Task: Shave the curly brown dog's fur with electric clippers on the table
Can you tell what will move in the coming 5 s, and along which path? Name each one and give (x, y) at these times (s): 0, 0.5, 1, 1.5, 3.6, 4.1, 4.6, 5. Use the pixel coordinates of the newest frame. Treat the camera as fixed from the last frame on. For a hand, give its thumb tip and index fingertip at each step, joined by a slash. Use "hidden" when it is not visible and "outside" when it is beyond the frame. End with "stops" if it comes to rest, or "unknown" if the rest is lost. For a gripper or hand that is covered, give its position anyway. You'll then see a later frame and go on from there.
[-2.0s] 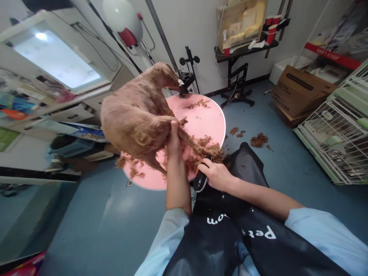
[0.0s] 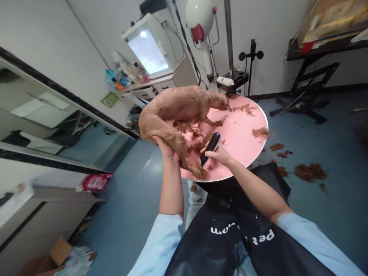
white and black electric clippers: (210, 149) (197, 136) (193, 145) (185, 150) (205, 165) (235, 154) (265, 142) (261, 152)
brown dog: (177, 111) (177, 103) (179, 103) (181, 103) (172, 105) (170, 108) (171, 127) (173, 136)
left hand: (148, 139)/(175, 132) (138, 139)/(165, 132) unknown
right hand: (204, 151)/(205, 147) (191, 140)/(191, 141) (187, 148)/(186, 150) (179, 149)/(184, 152) (198, 169)/(202, 166) unknown

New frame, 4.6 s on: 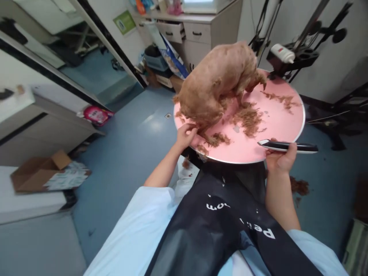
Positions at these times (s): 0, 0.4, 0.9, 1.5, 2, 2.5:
white and black electric clippers: (287, 146) (280, 154) (258, 176) (208, 154) (271, 147) (251, 139)
brown dog: (217, 81) (213, 94) (213, 94) (211, 95) (219, 89) (229, 78)
left hand: (196, 130)/(194, 130) (199, 162)/(198, 160) (192, 148)/(191, 154) (204, 130)/(203, 138) (219, 132)/(220, 139) (221, 133)/(211, 142)
right hand: (292, 145)/(281, 145) (283, 151)/(274, 151) (258, 175)/(254, 169) (205, 150)/(199, 156) (272, 142)/(269, 148) (247, 135)/(249, 141)

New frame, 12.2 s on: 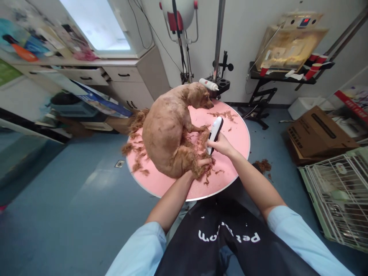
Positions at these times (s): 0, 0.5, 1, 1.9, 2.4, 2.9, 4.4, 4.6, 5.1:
white and black electric clippers: (214, 135) (212, 138) (211, 137) (207, 138) (212, 136) (207, 136) (203, 140) (210, 137) (211, 139)
brown dog: (170, 126) (171, 133) (173, 138) (175, 142) stops

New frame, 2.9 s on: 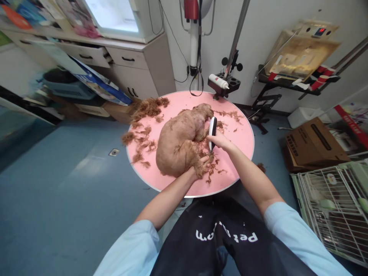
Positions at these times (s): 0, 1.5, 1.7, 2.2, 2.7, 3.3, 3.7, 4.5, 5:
white and black electric clippers: (212, 134) (209, 138) (216, 135) (216, 137) (222, 140) (236, 146) (229, 148) (251, 176) (257, 205)
brown dog: (181, 139) (180, 138) (181, 138) (180, 139) (181, 139) (181, 138) (180, 138) (190, 139) (198, 140)
left hand: (210, 157)/(212, 153) (213, 161)/(214, 158) (212, 156)/(214, 155) (213, 159)/(213, 157) (212, 156)/(213, 156) (208, 153)/(210, 154) (210, 156)/(213, 156) (190, 144)/(208, 171) (209, 141)/(214, 157)
right hand: (206, 140)/(208, 138) (208, 148)/(209, 143) (212, 143)/(213, 138) (208, 144)/(213, 142) (211, 144)/(215, 146) (223, 148)/(226, 145) (221, 154)/(222, 145) (238, 177)/(241, 169) (235, 194)/(250, 190)

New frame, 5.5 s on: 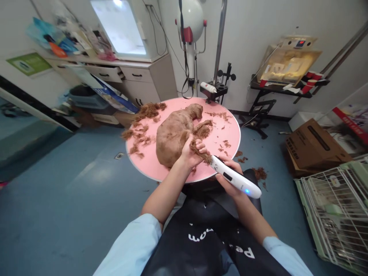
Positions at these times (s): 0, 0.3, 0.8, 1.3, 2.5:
white and black electric clippers: (235, 177) (235, 169) (216, 154) (212, 154) (222, 182)
left hand: (191, 135)/(194, 145) (194, 136)/(197, 146) (196, 135)/(202, 145) (199, 136)/(204, 145) (199, 139)/(206, 147)
right hand: (218, 175)/(226, 165) (221, 170)/(226, 161) (212, 166)/(206, 157) (210, 164)/(206, 161) (210, 178)/(219, 173)

